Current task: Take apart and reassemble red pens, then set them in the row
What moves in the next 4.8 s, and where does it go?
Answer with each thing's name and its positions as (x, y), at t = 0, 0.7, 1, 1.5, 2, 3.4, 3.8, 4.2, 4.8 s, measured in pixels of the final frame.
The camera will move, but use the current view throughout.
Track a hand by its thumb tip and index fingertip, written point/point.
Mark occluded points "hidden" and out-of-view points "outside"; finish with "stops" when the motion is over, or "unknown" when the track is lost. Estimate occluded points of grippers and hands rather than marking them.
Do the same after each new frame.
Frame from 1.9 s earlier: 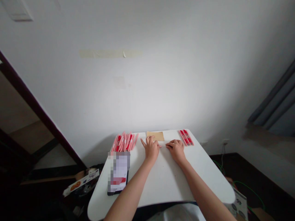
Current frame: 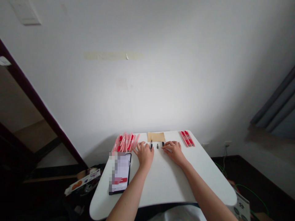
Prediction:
thin pen ink refill: (152, 141) (152, 141) (152, 140) (156, 139) (160, 144) (163, 143) stops
right hand: (165, 150)/(162, 148) (170, 147)/(166, 145) (169, 147)/(166, 145) (169, 145)/(166, 141) (167, 145)/(166, 138) (170, 143)/(168, 143) stops

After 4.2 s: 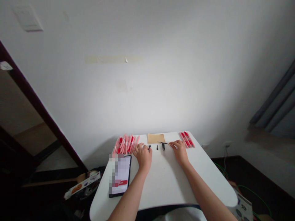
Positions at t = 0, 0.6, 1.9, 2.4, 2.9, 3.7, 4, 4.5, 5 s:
thin pen ink refill: (164, 143) (164, 143) (162, 147) (163, 145) (164, 144) (163, 145) (161, 147) (161, 146) (156, 144)
left hand: (149, 148)/(148, 150) (150, 149)/(148, 151) (154, 148)/(154, 148) (153, 148)/(153, 149) (153, 150)/(153, 150) (154, 149)/(153, 146) (155, 149)/(155, 146) (155, 149)/(156, 148) (152, 150)/(153, 150)

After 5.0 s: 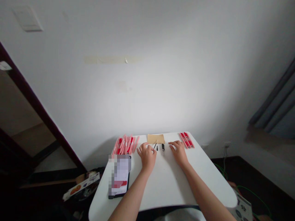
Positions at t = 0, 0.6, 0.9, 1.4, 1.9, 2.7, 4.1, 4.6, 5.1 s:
left hand: (152, 150)/(153, 150) (153, 152)/(153, 151) (154, 153)/(153, 152) (150, 148)/(149, 144) (148, 148)/(148, 147) (149, 149)/(148, 149) (148, 148)/(147, 149) (155, 148)/(155, 146) (158, 150)/(158, 148)
right hand: (171, 145)/(168, 144) (171, 146)/(168, 144) (172, 146)/(169, 145) (172, 146)/(169, 144) (171, 147)/(168, 146) (171, 147)/(168, 147) (162, 147)/(161, 144) (170, 148)/(170, 145) (170, 148)/(169, 144)

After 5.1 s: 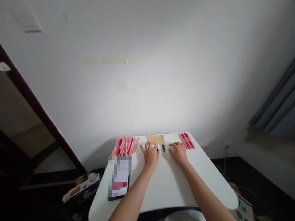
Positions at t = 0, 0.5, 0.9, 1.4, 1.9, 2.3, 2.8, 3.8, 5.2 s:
right hand: (171, 149)/(170, 145) (171, 149)/(169, 146) (170, 149)/(170, 147) (171, 147)/(170, 147) (166, 148)/(164, 147) (166, 148)/(164, 148) (165, 149)/(163, 148) (164, 149)/(162, 149) (168, 148)/(164, 144)

